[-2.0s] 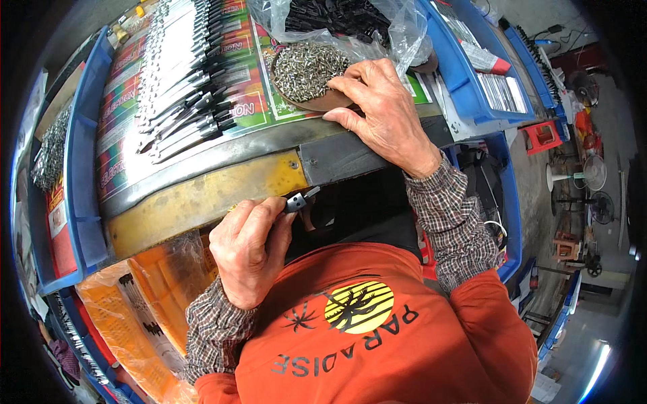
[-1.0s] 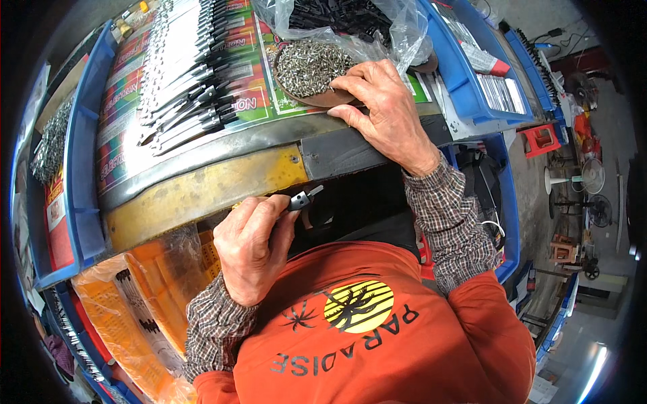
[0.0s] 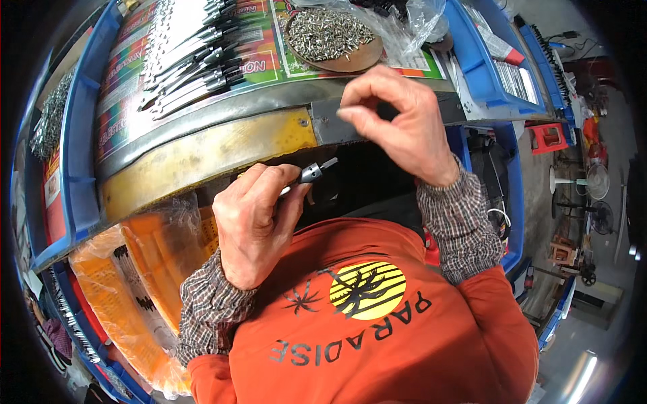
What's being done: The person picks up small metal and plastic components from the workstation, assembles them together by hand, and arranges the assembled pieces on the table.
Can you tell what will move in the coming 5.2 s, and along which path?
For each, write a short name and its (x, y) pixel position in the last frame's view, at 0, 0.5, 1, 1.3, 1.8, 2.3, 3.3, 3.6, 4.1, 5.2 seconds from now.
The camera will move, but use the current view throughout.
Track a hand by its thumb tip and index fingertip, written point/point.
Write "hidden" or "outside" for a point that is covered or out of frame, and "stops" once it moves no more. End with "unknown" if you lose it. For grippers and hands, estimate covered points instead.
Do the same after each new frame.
metal drawing compass with black head: (306, 176) (317, 183) (320, 184) (318, 183) (316, 173) (314, 175) (309, 179) (308, 179) (298, 164) (202, 65)
left hand: (299, 189)/(293, 178) (308, 197)/(305, 183) (311, 197)/(311, 182) (309, 194)/(310, 181) (304, 187)/(304, 173) unknown
right hand: (348, 113)/(352, 104) (330, 176)/(332, 168) (329, 176)/(331, 171) (329, 179)/(333, 167) (350, 130)/(358, 115) (343, 79)/(351, 55) (323, 172)/(327, 164) (320, 178)/(326, 169) (325, 168)/(325, 152) (321, 148)/(321, 135)

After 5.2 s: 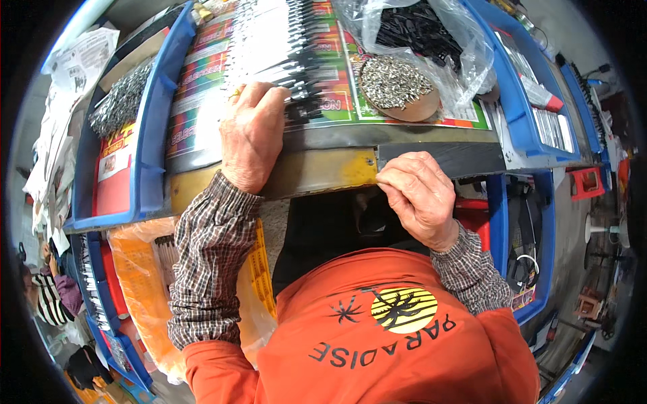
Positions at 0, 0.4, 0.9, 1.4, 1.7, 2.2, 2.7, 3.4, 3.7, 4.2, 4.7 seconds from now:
metal drawing compass with black head: (287, 93) (265, 103) (265, 103) hidden hidden hidden hidden hidden hidden hidden hidden
silver metal compass leg with tip clamp: hidden hidden hidden hidden hidden hidden (162, 103) (251, 129) (275, 139) (302, 149) (376, 177)
plain silver metal compass leg: hidden hidden hidden hidden hidden hidden hidden hidden (518, 95) (526, 103) (518, 156)
left hand: (277, 105)/(286, 96) (199, 128)/(206, 116) (146, 148)/(144, 144) (143, 124)/(143, 125) (121, 134)/(122, 132) (112, 125)/(115, 126) (157, 119)/(156, 108) (245, 135)/(252, 126) (270, 152)/(270, 152) (299, 164)/(300, 160) (368, 192)/(369, 187)
right hand: (383, 184)/(386, 174) (392, 180)/(391, 173) (386, 179)/(385, 174) (406, 187)/(408, 180) (448, 187)/(455, 182) (537, 137)/(540, 134) (519, 100)/(515, 88) (512, 100)/(512, 91) (514, 101)/(517, 92) (521, 109)/(532, 120) (511, 163)/(510, 165)

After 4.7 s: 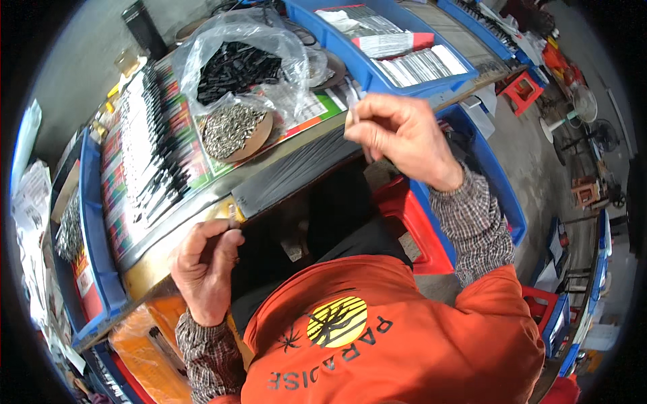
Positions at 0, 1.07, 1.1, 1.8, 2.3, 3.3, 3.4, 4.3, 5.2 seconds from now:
silver metal compass leg with tip clamp: (233, 218) (269, 236) (269, 236) (268, 232) (268, 232) (263, 219) (262, 216) (245, 228) (259, 240)
plain silver metal compass leg: (356, 119) (288, 230) (286, 230) (276, 233) (277, 233) (266, 217) (265, 215) (248, 230) (262, 242)
left hand: (232, 233)/(232, 229) (268, 235)/(269, 226) (268, 234)/(269, 225) (268, 235)/(272, 227) (268, 233)/(272, 231) (273, 228)/(265, 220) (268, 226)/(261, 220) (245, 234)/(240, 225) (260, 245)/(256, 238)
right hand: (349, 132)/(353, 134) (279, 241)/(277, 227) (278, 241)/(273, 225) (273, 245)/(257, 213) (273, 246)/(255, 213) (264, 223)/(262, 213) (263, 217)/(260, 208) (271, 79)/(274, 77) (284, 198)/(278, 193)

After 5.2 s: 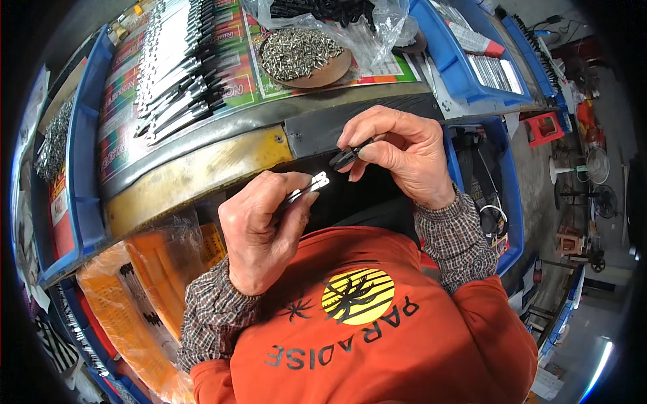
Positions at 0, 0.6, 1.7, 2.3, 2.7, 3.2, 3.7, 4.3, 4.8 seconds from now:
silver metal compass leg with tip clamp: (305, 189) (302, 203) (312, 219) hidden hidden hidden hidden hidden hidden
plain silver metal compass leg: (308, 192) (305, 205) (314, 219) hidden hidden hidden hidden hidden hidden
black plastic compass head: (346, 158) (328, 186) (329, 207) (330, 217) (331, 222) (330, 220) (328, 218) (313, 188) (286, 177)
left hand: (304, 195)/(303, 185) (309, 206)/(311, 197) (312, 222)/(315, 211) (316, 229)/(315, 219) (319, 232)/(317, 223) (318, 230)/(317, 221) (315, 228)/(314, 218) (300, 202)/(297, 191) (274, 189)/(269, 179)
right hand: (362, 149)/(352, 140) (341, 171)/(329, 169) (331, 215)/(325, 196) (331, 221)/(328, 208) (331, 225)/(328, 216) (331, 223)/(327, 215) (330, 220)/(326, 210) (344, 144)/(343, 130) (320, 88)/(321, 67)

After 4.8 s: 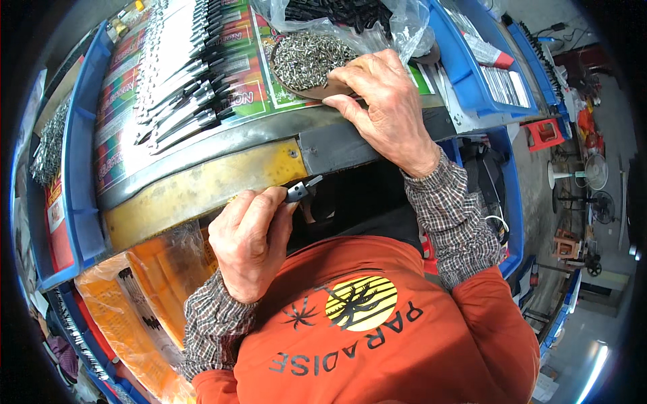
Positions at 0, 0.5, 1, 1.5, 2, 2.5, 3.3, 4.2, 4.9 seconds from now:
black plastic compass head: (298, 192) (299, 193) (304, 200) (309, 211) (314, 214) (315, 211) (311, 196) (299, 192) (303, 206)
left hand: (285, 204)/(281, 195) (286, 206)/(282, 197) (292, 216)/(286, 206) (301, 224)/(297, 212) (305, 226)/(302, 216) (307, 224)/(305, 214) (293, 212)/(294, 202) (285, 208)/(282, 196) (297, 219)/(292, 211)
right hand: (333, 99)/(336, 76) (319, 99)/(329, 86) (330, 103)/(332, 98) (318, 206)/(323, 197) (319, 207)/(321, 201) (321, 202)/(322, 195) (334, 131)/(339, 120) (335, 98)/(341, 87) (313, 204)/(318, 195)

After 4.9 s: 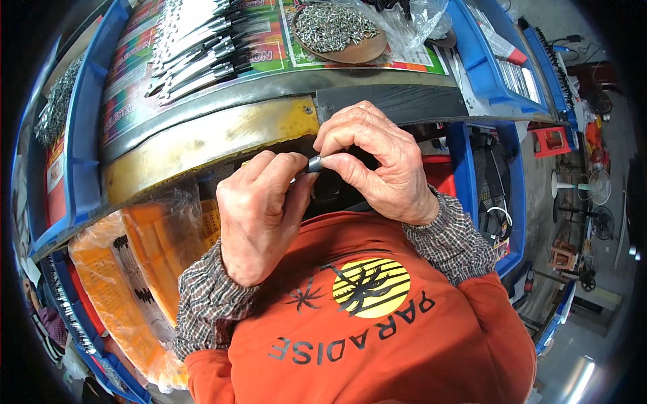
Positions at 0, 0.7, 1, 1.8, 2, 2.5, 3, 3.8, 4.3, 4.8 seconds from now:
black plastic compass head: (314, 164) (310, 160) (223, 103) (221, 61) hidden hidden hidden hidden hidden hidden
left hand: (305, 179)/(301, 168) (298, 176)/(298, 161) (214, 114)/(212, 99) (203, 76)/(211, 63) (185, 86)/(193, 70) (75, 135)/(73, 134) (91, 140)/(90, 136) (87, 139)/(88, 144) (97, 151)/(88, 149) (95, 135)/(87, 135)
right hand: (325, 162)/(331, 152) (324, 169)/(325, 152) (340, 125)/(343, 112) (334, 126)/(335, 117) (342, 125)/(341, 117) (341, 117)/(340, 109) (337, 112)/(334, 106) (342, 111)/(339, 106) (349, 108)/(342, 101) (353, 101)/(347, 96)

